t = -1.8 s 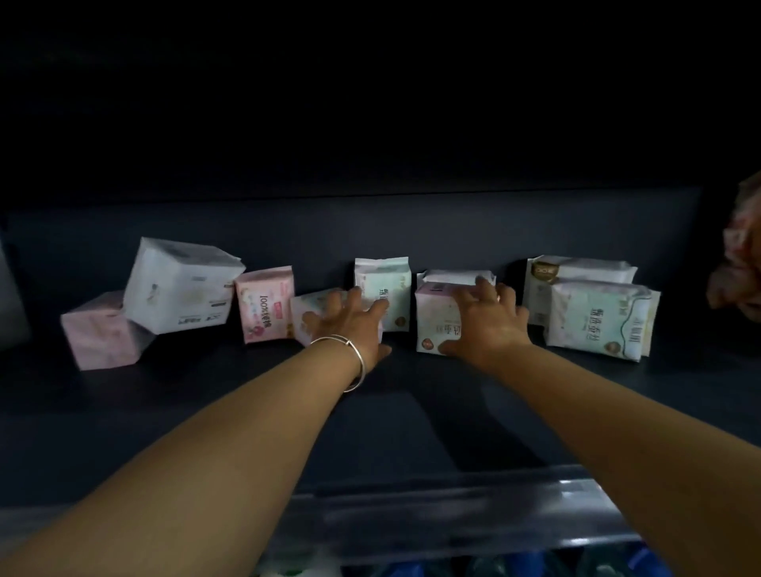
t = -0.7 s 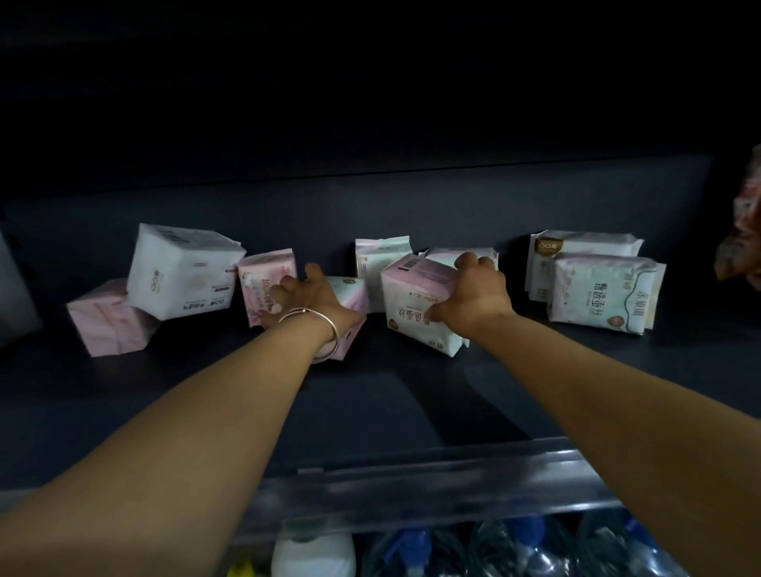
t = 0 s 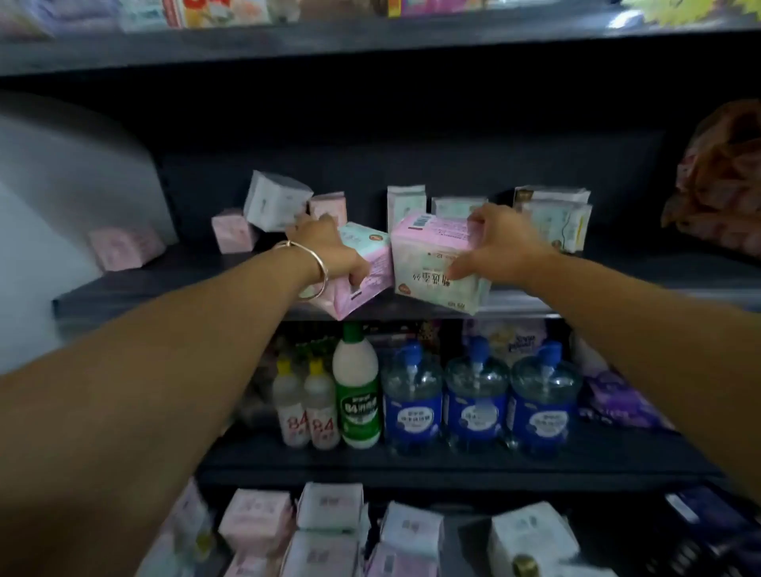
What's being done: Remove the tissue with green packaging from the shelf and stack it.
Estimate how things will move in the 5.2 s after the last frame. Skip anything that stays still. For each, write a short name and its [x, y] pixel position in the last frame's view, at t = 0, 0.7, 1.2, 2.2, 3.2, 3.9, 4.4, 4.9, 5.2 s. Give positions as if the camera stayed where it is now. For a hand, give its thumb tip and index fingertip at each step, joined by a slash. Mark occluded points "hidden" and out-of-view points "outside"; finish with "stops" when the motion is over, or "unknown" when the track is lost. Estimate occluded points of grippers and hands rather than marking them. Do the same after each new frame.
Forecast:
green tissue pack with pink edge: [354, 269] [370, 501] [406, 532] [425, 514] [404, 521] stops
green tissue pack with pink edge: [440, 262] [432, 555] outside outside stops
left hand: [361, 286]/[334, 234] [364, 516]/[357, 460] [400, 549]/[392, 482] [410, 536]/[428, 465] [392, 455]/[408, 428] [404, 278]/[406, 259] [420, 229]/[421, 195] [411, 222]/[415, 177] [413, 224]/[413, 185]
right hand: [445, 274]/[464, 225] outside/[452, 522] outside [422, 503]/[420, 509] [450, 469]/[435, 441] [456, 268]/[451, 245] [465, 234]/[467, 210] [456, 227]/[465, 192] [457, 221]/[471, 196]

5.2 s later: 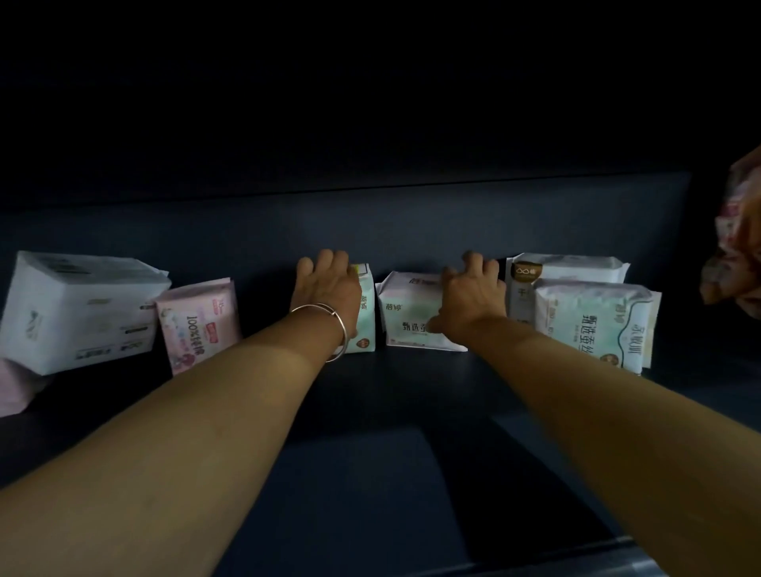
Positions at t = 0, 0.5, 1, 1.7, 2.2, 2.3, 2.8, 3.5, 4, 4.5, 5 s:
green tissue pack with pink edge: [350, 308] [350, 310] [337, 317] outside outside outside outside outside outside outside hidden
green tissue pack with pink edge: [422, 310] [420, 312] [418, 317] outside outside outside outside hidden hidden hidden hidden
left hand: [354, 327]/[349, 262] [357, 331]/[351, 250] [340, 343]/[326, 273] unknown
right hand: [430, 318]/[446, 275] [422, 332]/[439, 275] [434, 337]/[443, 275] unknown

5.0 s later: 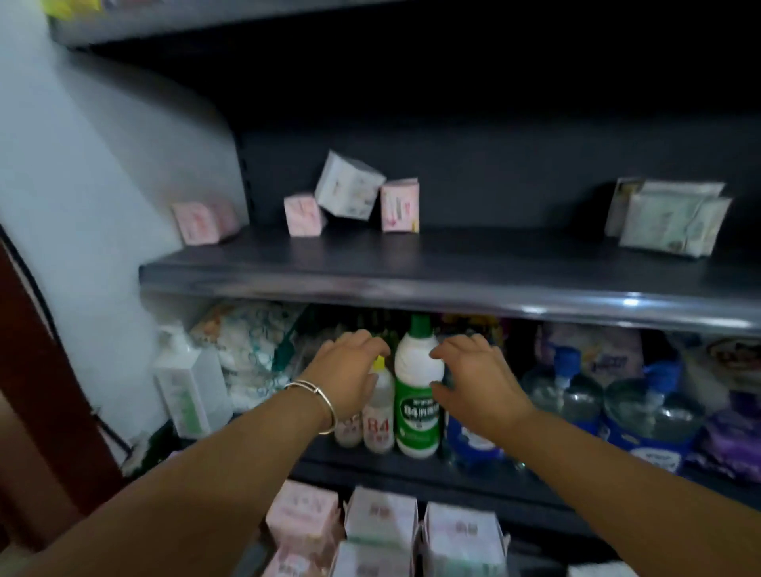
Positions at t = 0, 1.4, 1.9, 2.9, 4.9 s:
small pale pink tissue pack: [304, 215] [304, 215] [308, 210] [245, 213] outside
pink floral tissue pack: [401, 206] [401, 206] [397, 210] [351, 199] outside
left hand: [377, 371]/[391, 343] [341, 218]/[311, 164] [323, 214]/[305, 194] [262, 220]/[218, 192] outside
right hand: [427, 374]/[423, 341] [371, 210]/[397, 170] [382, 202]/[391, 186] [336, 190]/[359, 160] [246, 563]/[255, 559]

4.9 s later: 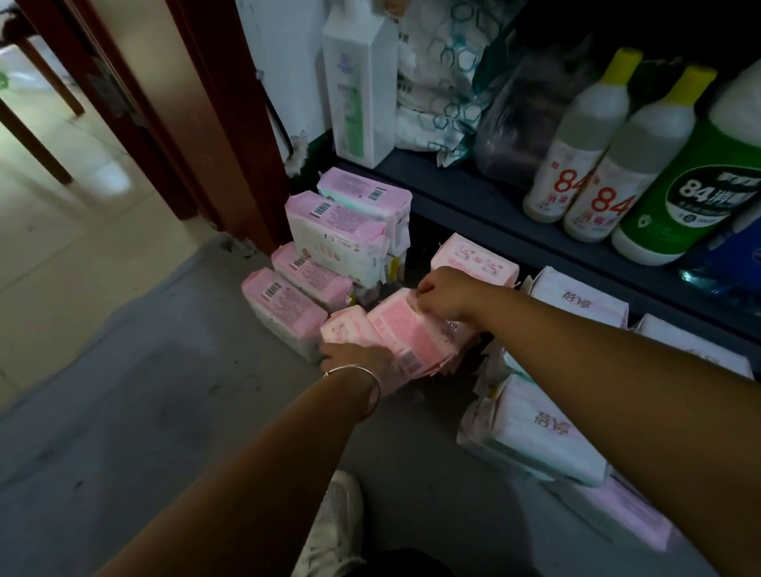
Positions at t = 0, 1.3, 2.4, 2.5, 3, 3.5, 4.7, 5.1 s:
small pale pink tissue pack: [357, 341] [384, 371] hidden hidden hidden hidden hidden hidden
pink floral tissue pack: [413, 331] [440, 309] hidden hidden hidden hidden hidden hidden
left hand: [390, 364]/[344, 347] [413, 331]/[407, 320] outside outside outside outside outside outside
right hand: [414, 297]/[417, 297] [455, 279]/[442, 273] outside outside outside outside outside outside

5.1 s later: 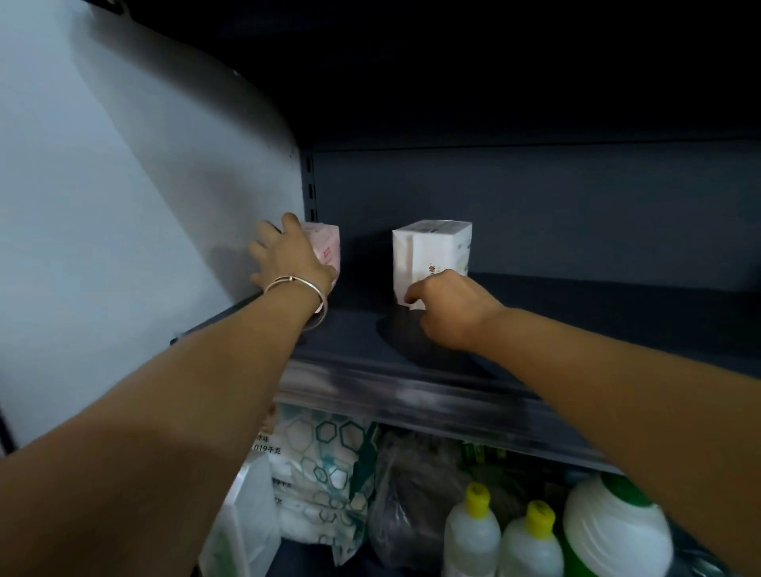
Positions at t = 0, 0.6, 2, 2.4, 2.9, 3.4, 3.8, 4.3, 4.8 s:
pale pink tissue pack: [313, 253] [705, 302] outside outside outside outside hidden outside outside
left hand: [332, 270]/[293, 230] [672, 316]/[598, 214] outside outside outside outside outside outside outside
right hand: [431, 312]/[409, 300] outside outside outside outside outside outside outside outside

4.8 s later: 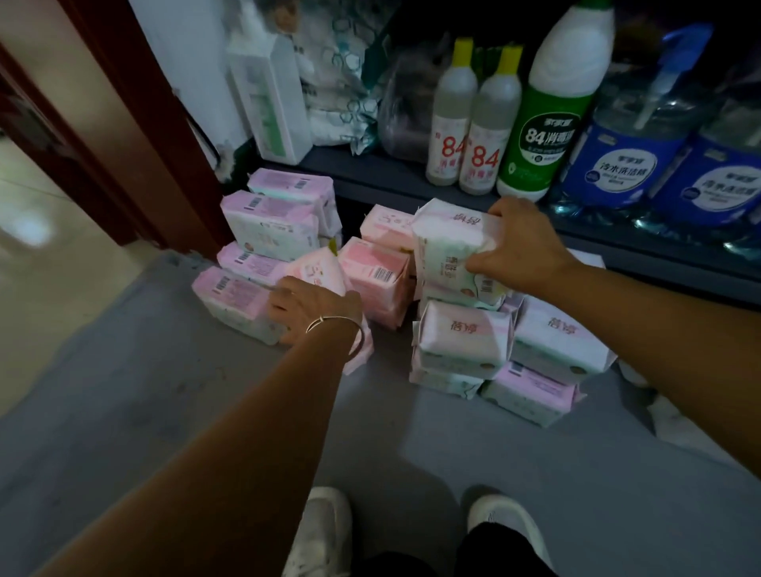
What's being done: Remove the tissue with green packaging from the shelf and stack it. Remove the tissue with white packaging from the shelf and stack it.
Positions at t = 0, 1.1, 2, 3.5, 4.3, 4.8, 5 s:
pale pink tissue pack: [319, 285] [352, 302] [352, 302] [352, 302] hidden hidden hidden
large green tissue pack with wavy line: [461, 253] [551, 352] [582, 392] hidden hidden hidden hidden
left hand: [349, 291]/[280, 282] [465, 309]/[441, 269] [514, 323]/[522, 296] [689, 35]/outside outside outside outside
right hand: [464, 262]/[487, 215] [569, 372]/[578, 316] [610, 436]/[615, 374] outside outside outside outside

